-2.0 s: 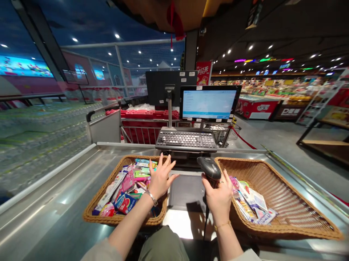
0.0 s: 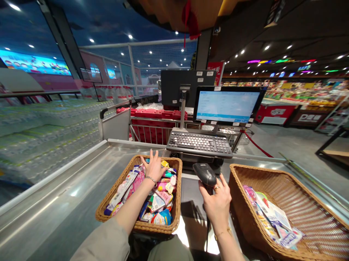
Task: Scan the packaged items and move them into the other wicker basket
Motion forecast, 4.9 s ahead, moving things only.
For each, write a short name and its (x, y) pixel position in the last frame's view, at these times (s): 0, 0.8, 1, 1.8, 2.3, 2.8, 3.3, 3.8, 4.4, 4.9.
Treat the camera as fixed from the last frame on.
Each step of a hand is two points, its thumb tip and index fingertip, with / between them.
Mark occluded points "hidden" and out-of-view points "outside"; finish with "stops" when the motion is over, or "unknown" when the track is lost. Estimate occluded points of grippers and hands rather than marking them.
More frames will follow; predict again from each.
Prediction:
black handheld barcode scanner: (205, 175) (213, 176) (217, 177) (232, 183) (233, 184) (241, 182) (269, 185) (303, 188) (344, 191) (313, 182)
yellow lollipop: (164, 164) (183, 158) (190, 158) (213, 156) (214, 155) (217, 157) (231, 162) (261, 173) (281, 188) hidden
left hand: (167, 165)/(163, 162) (182, 162)/(182, 152) (187, 161)/(189, 151) (211, 161)/(214, 150) (212, 159)/(215, 148) (215, 161)/(219, 149) (227, 167)/(233, 154) (254, 177)/(263, 165) (274, 191)/(286, 181) (261, 184)/(264, 169)
right hand: (201, 183)/(205, 180) (209, 185)/(214, 179) (213, 187)/(219, 179) (232, 194)/(236, 189) (232, 195)/(236, 190) (240, 193)/(248, 184) (263, 195)/(279, 187) unknown

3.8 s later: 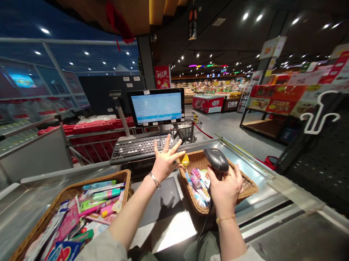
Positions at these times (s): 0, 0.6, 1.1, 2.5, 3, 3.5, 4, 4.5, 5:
black handheld barcode scanner: (206, 161) (227, 153) (215, 154) (145, 174) (144, 175) (143, 175) (144, 175) (147, 174) (150, 173)
yellow lollipop: (185, 160) (203, 165) hidden hidden hidden hidden hidden hidden hidden
green and teal candy stick pack: (106, 194) (106, 194) (106, 194) (106, 194) (107, 197) (106, 191) (111, 177) (127, 170) (133, 169)
left hand: (182, 165)/(185, 153) (200, 169)/(205, 159) (191, 168)/(191, 155) (103, 197)/(99, 197) (106, 199)/(98, 200) (103, 194)/(98, 194) (107, 182)/(105, 180) (122, 175)/(120, 172) (130, 174)/(128, 169)

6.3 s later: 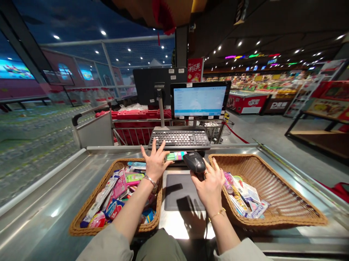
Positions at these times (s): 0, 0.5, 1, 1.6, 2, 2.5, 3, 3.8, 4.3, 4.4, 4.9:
black handheld barcode scanner: (195, 163) (210, 161) (232, 164) (265, 170) (278, 174) (270, 170) (233, 166) (193, 168) (187, 169) stops
green and teal candy stick pack: (176, 157) (187, 155) (205, 155) (228, 164) (239, 180) (242, 209) stops
left hand: (170, 158)/(170, 154) (179, 158)/(178, 152) (197, 158)/(196, 151) (218, 163)/(219, 156) (230, 176)/(233, 169) (234, 180)/(234, 166) (204, 174)/(202, 160) (143, 179)/(145, 171) (150, 188)/(150, 182) (153, 189)/(151, 183) (156, 191)/(154, 183)
right hand: (194, 172)/(197, 168) (207, 171)/(212, 167) (229, 173)/(232, 173) (258, 178)/(265, 175) (272, 180)/(275, 180) (265, 179)/(266, 180) (231, 177)/(234, 174) (193, 178)/(197, 175) (185, 178)/(189, 175) stops

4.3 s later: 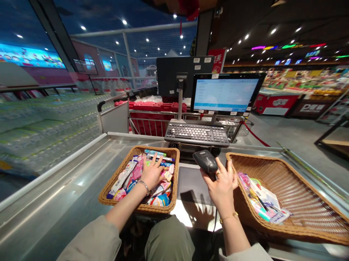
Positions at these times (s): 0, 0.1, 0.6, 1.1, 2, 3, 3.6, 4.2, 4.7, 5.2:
black handheld barcode scanner: (206, 162) (205, 162) (205, 162) (205, 162) (202, 165) (200, 168) (203, 168) (217, 166) (238, 165) (271, 170)
small white wrapped candy: (171, 169) (171, 169) (171, 169) (168, 165) (180, 152) (185, 150) (188, 149) (199, 150) (218, 153) (239, 157)
left hand: (166, 176)/(165, 170) (168, 177)/(166, 171) (170, 178)/(169, 171) (167, 172)/(165, 167) (178, 161)/(177, 151) (183, 158)/(182, 149) (185, 159)/(184, 149) (196, 159)/(194, 150) (214, 163)/(212, 151) (235, 168)/(232, 155)
right hand: (205, 170)/(208, 168) (204, 170)/(207, 167) (205, 170)/(207, 168) (205, 172)/(207, 170) (204, 176)/(205, 172) (205, 179)/(205, 175) (207, 179)/(208, 175) (220, 177)/(221, 172) (239, 177)/(241, 173) (266, 180)/(270, 177)

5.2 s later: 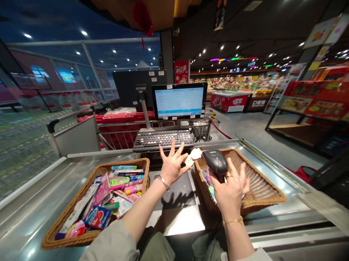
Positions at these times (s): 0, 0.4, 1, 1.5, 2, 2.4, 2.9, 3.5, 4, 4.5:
black handheld barcode scanner: (215, 162) (239, 163) (251, 165) (233, 162) (194, 163) (174, 166) (164, 168) (161, 168) stops
small white wrapped candy: (194, 157) (209, 162) (224, 174) hidden hidden hidden hidden hidden hidden hidden
pink and yellow candy stick pack: (133, 189) (133, 189) (133, 189) (133, 189) (133, 189) (133, 189) (133, 189) (133, 189) (133, 189) (125, 175)
left hand: (192, 167)/(189, 155) (206, 172)/(204, 160) (220, 175)/(219, 158) (203, 175)/(199, 156) (176, 180)/(171, 161) (145, 182)/(143, 167) (130, 189)/(130, 180) (135, 191)/(129, 191) (130, 193)/(127, 190) (119, 180)/(118, 176)
right hand: (212, 172)/(216, 169) (232, 170)/(241, 166) (243, 169)/(252, 170) (225, 170)/(237, 165) (191, 172)/(198, 164) (173, 177)/(178, 171) (162, 178)/(167, 175) (161, 178)/(165, 176) stops

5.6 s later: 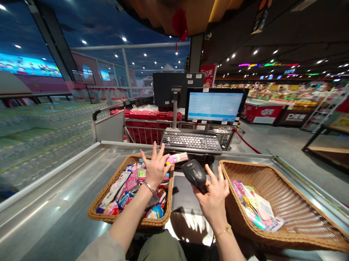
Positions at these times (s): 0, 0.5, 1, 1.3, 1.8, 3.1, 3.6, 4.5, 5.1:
black handheld barcode scanner: (194, 173) (193, 175) (198, 175) (210, 171) (234, 173) (305, 191) (307, 191) (236, 173) (207, 171)
pink and yellow candy stick pack: (177, 158) (179, 157) (182, 157) (189, 158) (205, 162) (255, 185) (257, 195) hidden hidden
left hand: (172, 163)/(170, 157) (173, 162)/(171, 156) (177, 162)/(174, 155) (183, 163)/(180, 156) (199, 166)/(196, 158) (243, 182)/(246, 176) (246, 187)/(249, 169) (209, 187)/(204, 164) (168, 182)/(168, 166)
right hand: (196, 184)/(197, 181) (196, 186)/(196, 182) (200, 185)/(201, 180) (212, 182)/(214, 180) (231, 184)/(235, 182) (294, 194)/(304, 196) (296, 194)/(307, 197) (232, 183)/(238, 177) (205, 182)/(208, 178)

